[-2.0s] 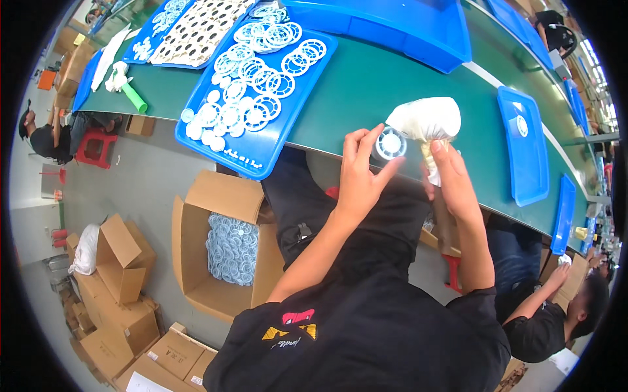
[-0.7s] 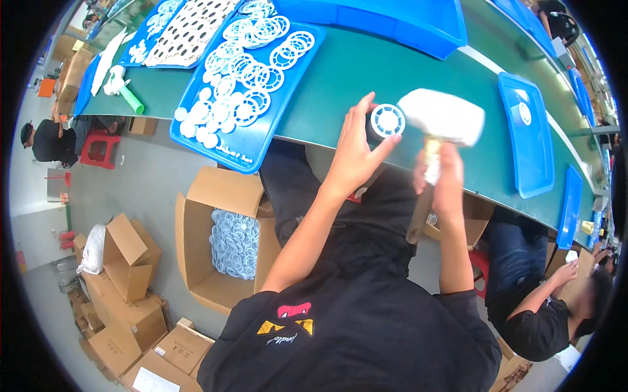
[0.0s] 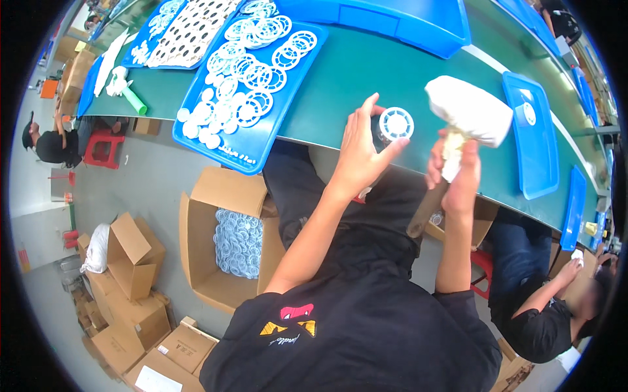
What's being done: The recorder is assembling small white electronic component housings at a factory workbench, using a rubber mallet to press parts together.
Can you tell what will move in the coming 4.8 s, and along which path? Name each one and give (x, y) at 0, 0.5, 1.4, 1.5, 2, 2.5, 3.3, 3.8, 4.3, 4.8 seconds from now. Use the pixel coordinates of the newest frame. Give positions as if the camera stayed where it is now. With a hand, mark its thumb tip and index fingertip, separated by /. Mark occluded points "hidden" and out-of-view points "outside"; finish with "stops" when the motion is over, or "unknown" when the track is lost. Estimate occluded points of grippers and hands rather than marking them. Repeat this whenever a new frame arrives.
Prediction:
mallet with white wrapped head and wooden handle: (454, 147) (430, 143) (443, 114) (441, 111) (440, 111) (447, 121) (428, 142) (435, 149) (428, 143) (445, 151)
white cylindrical housing with slotted cap: (394, 125) (394, 129) (356, 122) (347, 120) (371, 115) (371, 115) (379, 116) (378, 116) stops
left hand: (399, 141)/(373, 96) (401, 150)/(372, 95) (340, 117)/(351, 91) (328, 112)/(347, 92) (377, 134)/(367, 102) (380, 131)/(361, 99) (388, 129)/(368, 96) stops
right hand: (474, 138)/(439, 133) (448, 125)/(413, 140) (437, 122)/(450, 109) (436, 124)/(453, 113) (417, 114)/(452, 108) (464, 169)/(446, 150) (442, 171)/(414, 146) (450, 182)/(435, 186) (439, 173)/(412, 146) (447, 180)/(424, 155)

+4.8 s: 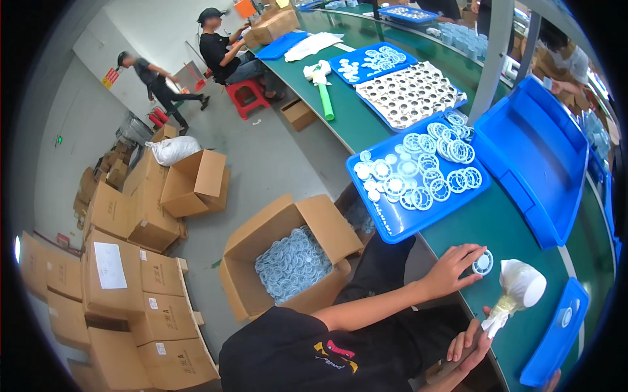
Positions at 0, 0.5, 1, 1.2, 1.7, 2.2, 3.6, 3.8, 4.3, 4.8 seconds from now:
mallet with white wrapped head and wooden handle: (501, 313) (491, 302) (499, 320) (496, 316) (495, 316) (511, 316) (520, 318) (520, 317) (519, 312) (519, 307)
white cylindrical housing with slotted cap: (480, 262) (476, 258) (463, 248) (460, 245) (470, 256) (482, 264) (478, 255) (478, 256) stops
left hand: (477, 278)/(485, 247) (468, 273)/(480, 243) (461, 245)/(469, 226) (458, 239)/(469, 226) (478, 264)/(476, 238) (487, 276)/(487, 245) (477, 270)/(483, 240) (476, 271)/(484, 241) stops
right hand: (489, 332)/(487, 308) (464, 326)/(455, 306) (474, 340)/(470, 318) (469, 338)/(466, 316) (473, 336)/(473, 315) (493, 319)/(503, 315) (491, 313)/(498, 314) (491, 313)/(497, 314) unknown

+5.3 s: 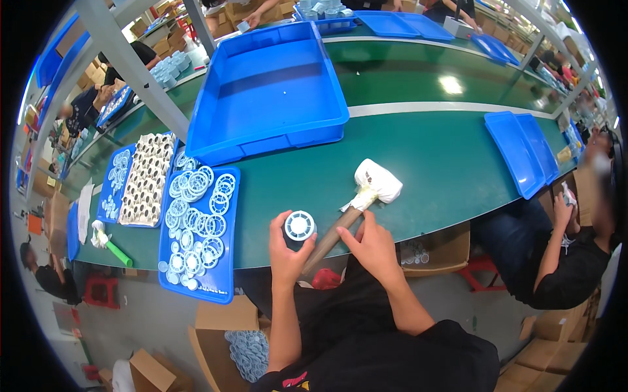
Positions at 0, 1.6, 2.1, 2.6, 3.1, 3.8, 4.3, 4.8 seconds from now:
white cylindrical housing with slotted cap: (299, 227) (298, 225) (300, 227) (292, 222) (298, 228) (464, 195) (517, 160) (526, 178)
left hand: (313, 236)/(289, 213) (313, 236)/(294, 216) (313, 238)/(296, 216) (291, 229)/(280, 213) (264, 223)/(255, 210) (307, 231)/(310, 223) (281, 235)/(281, 233) (290, 237)/(292, 235)
right hand: (340, 231)/(363, 216) (352, 226)/(362, 217) (352, 225)/(361, 216) (337, 208)/(351, 209) (284, 241)/(289, 203) (427, 191)/(448, 173) (502, 158)/(519, 153) (522, 181)/(528, 175)

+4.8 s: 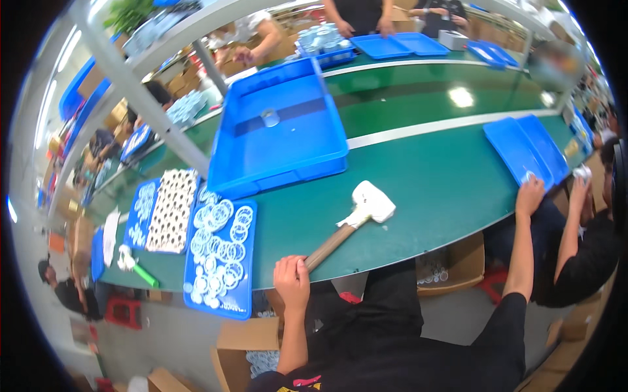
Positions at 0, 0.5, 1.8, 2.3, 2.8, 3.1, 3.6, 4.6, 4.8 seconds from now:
white cylindrical housing with wire lead: (270, 119) (270, 119) (254, 130) (256, 126) (256, 286) (260, 330) (288, 249) (281, 272) (278, 277)
left hand: (301, 262)/(303, 260) (301, 262)/(303, 260) (268, 131)/(260, 114) (258, 128)/(258, 120) (220, 296)/(239, 255) (238, 351)/(246, 301) (304, 249)/(277, 238) (256, 276)/(276, 261) (258, 280)/(277, 264)
right hand: (528, 183)/(533, 175) (515, 172)/(530, 165) (386, 158)/(400, 148) (387, 157)/(397, 151) (390, 151)/(399, 139) (394, 147)/(402, 135) (406, 152)/(406, 144) (311, 290)/(297, 278) (294, 290)/(282, 279)

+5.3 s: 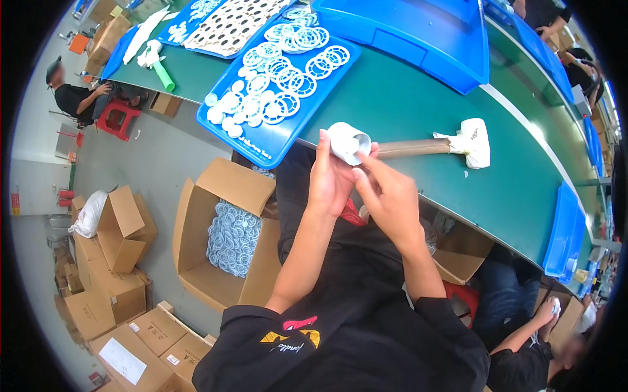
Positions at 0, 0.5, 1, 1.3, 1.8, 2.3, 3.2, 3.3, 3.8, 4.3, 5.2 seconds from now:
white cylindrical housing with wire lead: (348, 143) (369, 112) (372, 114) (379, 117) (368, 119) (368, 119) (366, 119) (368, 120) stops
small white round disc: hidden hidden hidden hidden (291, 130) (368, 113) stops
white slotted plastic ring: (319, 67) (319, 67) (319, 67) (319, 67) (319, 67) (319, 67) (321, 73) (323, 75) (401, 97) (402, 100) (372, 115)
left hand: (316, 133)/(349, 131) (385, 125)/(363, 94) (383, 128)/(366, 95) (390, 132)/(377, 98) (385, 132)/(365, 101) (378, 129)/(364, 102) (384, 130)/(365, 101) (386, 131)/(366, 102) (382, 130)/(362, 102) (383, 133)/(364, 103) (375, 131)/(366, 101)
right hand: (360, 174)/(360, 161) (359, 169)/(357, 164) (246, 144)/(240, 139) (253, 140)/(248, 135) (302, 134)/(303, 121) (369, 123)/(375, 115) (323, 74)/(317, 64) (325, 74)/(320, 64) (403, 115)/(406, 100) (402, 114)/(406, 91) (361, 127)/(380, 105)

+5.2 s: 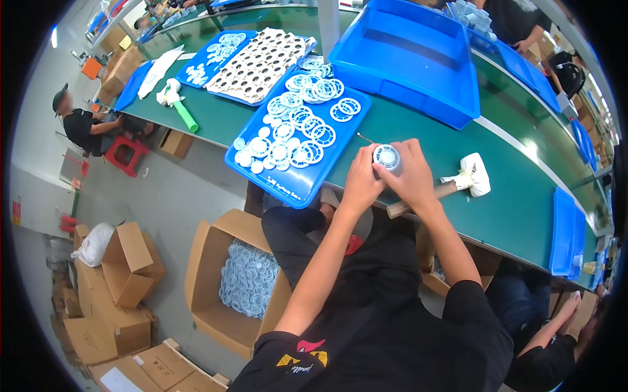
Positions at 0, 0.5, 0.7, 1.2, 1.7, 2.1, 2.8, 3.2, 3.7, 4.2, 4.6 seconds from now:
mallet with white wrapped head and wooden handle: (453, 184) (453, 184) (453, 184) (453, 184) (453, 184) (453, 184) (467, 198) (450, 201) (424, 185) (434, 174) (431, 179)
right hand: (378, 168)/(392, 148) (377, 166)/(394, 148) (378, 168)/(395, 151) (378, 168)/(394, 152) (379, 166)/(395, 152) (387, 165)/(403, 150) (459, 207)/(480, 192) (443, 206)/(451, 194) (411, 189)/(417, 175) (417, 176)/(424, 165) (416, 178)/(422, 169)

